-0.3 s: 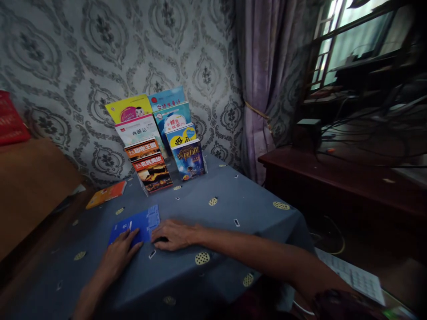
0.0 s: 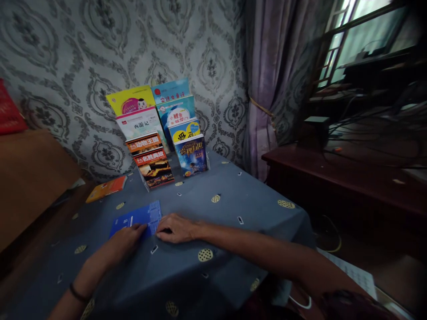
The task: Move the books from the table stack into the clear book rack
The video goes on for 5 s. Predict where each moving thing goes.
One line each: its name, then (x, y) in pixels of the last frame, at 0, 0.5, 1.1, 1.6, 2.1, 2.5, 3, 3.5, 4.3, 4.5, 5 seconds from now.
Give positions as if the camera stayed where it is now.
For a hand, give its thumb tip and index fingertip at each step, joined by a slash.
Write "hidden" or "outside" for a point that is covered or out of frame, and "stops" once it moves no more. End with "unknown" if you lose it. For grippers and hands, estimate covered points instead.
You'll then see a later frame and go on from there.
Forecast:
blue booklet with white lettering: (137, 221) (132, 226) (130, 237) (135, 236) (137, 234) (139, 232) (139, 227) (139, 226) (142, 211) (146, 195) (143, 170)
right hand: (158, 237)/(158, 241) (157, 220)/(156, 226) (123, 239)/(115, 236) (131, 223)/(128, 213) (137, 221)/(135, 212) (141, 217)/(138, 209) (160, 183)/(155, 177) (161, 182)/(158, 179) (147, 196)/(153, 202) (152, 185)/(157, 190) (153, 164)/(159, 169)

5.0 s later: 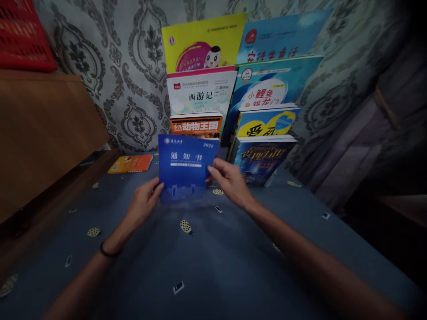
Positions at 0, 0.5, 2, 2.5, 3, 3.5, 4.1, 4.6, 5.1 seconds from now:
blue booklet with white lettering: (185, 169) (197, 150) (196, 161) (196, 162) (196, 163) (196, 168) stops
left hand: (165, 184)/(161, 194) (174, 163)/(175, 166) (176, 161)/(174, 162) (176, 162)/(174, 163) (177, 164)/(173, 164) (152, 170)/(142, 165) (147, 169)/(145, 167) (149, 169)/(151, 172) (145, 174)/(146, 177)
right hand: (204, 166)/(209, 175) (213, 150)/(213, 156) (213, 165)/(211, 171) (211, 165)/(214, 173) (203, 173)/(201, 168) (201, 174)/(196, 174) (176, 212)/(175, 215) stops

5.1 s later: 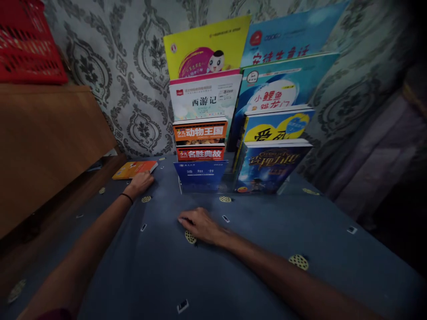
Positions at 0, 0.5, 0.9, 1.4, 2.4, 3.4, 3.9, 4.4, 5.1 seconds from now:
orange and yellow paperback book: (135, 170) (139, 201) (133, 247) (139, 235) (140, 233) (151, 228) (150, 229) (153, 251) (133, 248)
left hand: (150, 179)/(151, 182) (132, 234)/(142, 229) (115, 270)/(130, 259) (125, 220)/(124, 205) (160, 220)/(166, 211) (173, 268)/(189, 259) (168, 279)/(183, 268) (157, 300)/(171, 266) (151, 274)/(163, 251)
right hand: (180, 220)/(180, 226) (182, 213)/(177, 215) (155, 225)/(151, 227) (114, 244)/(115, 218) (157, 202)/(150, 197) (151, 216)/(150, 204) (152, 213)/(155, 203) (164, 222)/(166, 213) (133, 227)/(124, 223)

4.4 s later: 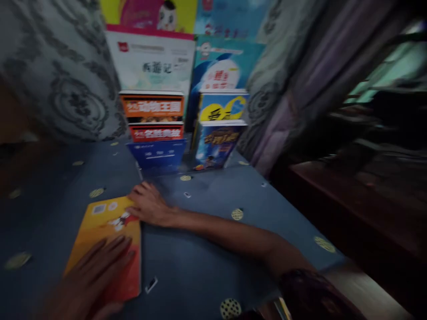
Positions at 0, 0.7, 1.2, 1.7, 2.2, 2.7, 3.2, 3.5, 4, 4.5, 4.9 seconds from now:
orange and yellow paperback book: (107, 246) (109, 247) (107, 252) (106, 250) (106, 252) (102, 232) (106, 233) (109, 230) (105, 229) (103, 232) (102, 235)
left hand: (121, 292)/(135, 253) (110, 270)/(123, 242) (79, 259)/(95, 233) outside/(78, 292) outside/(79, 280) (57, 282)/(80, 250) (71, 272)/(79, 252) (67, 260)/(73, 238) (58, 244)/(71, 230) (71, 233)/(73, 236) (98, 221)/(70, 237)
right hand: (123, 211)/(124, 202) (78, 229)/(63, 228) (84, 218)/(70, 220) (84, 226)/(82, 230) (105, 232)/(104, 218) (53, 276)/(49, 258) (97, 215)/(94, 202) (99, 212)/(95, 201) (60, 296)/(45, 293) (118, 256)/(105, 261) (122, 252)/(109, 259)

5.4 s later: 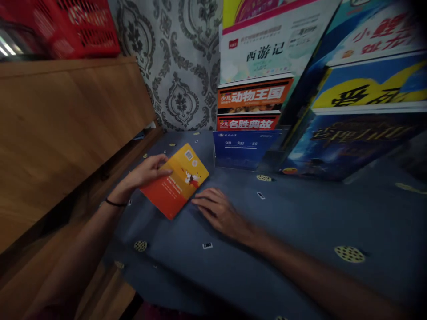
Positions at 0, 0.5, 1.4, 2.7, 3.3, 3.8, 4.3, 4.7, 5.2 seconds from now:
orange and yellow paperback book: (175, 180) (180, 200) (183, 203) (183, 202) (182, 203) (179, 199) (185, 200) stops
left hand: (176, 172)/(168, 170) (186, 233)/(188, 225) (159, 213)/(156, 186) (207, 218)/(220, 212) (165, 217)/(177, 208) (170, 202)/(173, 190) (169, 202)/(171, 188) (170, 202)/(171, 187) (198, 191)/(204, 181)
right hand: (198, 206)/(190, 203) (185, 228)/(172, 221) (158, 212)/(157, 197) (200, 184)/(195, 174) (204, 202)/(202, 191) (165, 205)/(163, 198) (168, 183)/(170, 174) (182, 165)/(177, 168) (187, 156)/(179, 162)

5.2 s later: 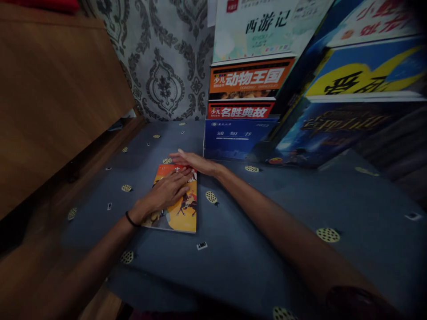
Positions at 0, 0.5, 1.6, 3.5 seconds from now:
orange and yellow paperback book: (173, 196) (171, 197) (175, 201) (196, 184)
left hand: (189, 188)/(195, 175) (197, 232)/(210, 219) (162, 183)/(162, 184) unknown
right hand: (175, 149)/(166, 156) (169, 162)/(165, 161) (187, 205)/(191, 179) (221, 196)/(222, 195)

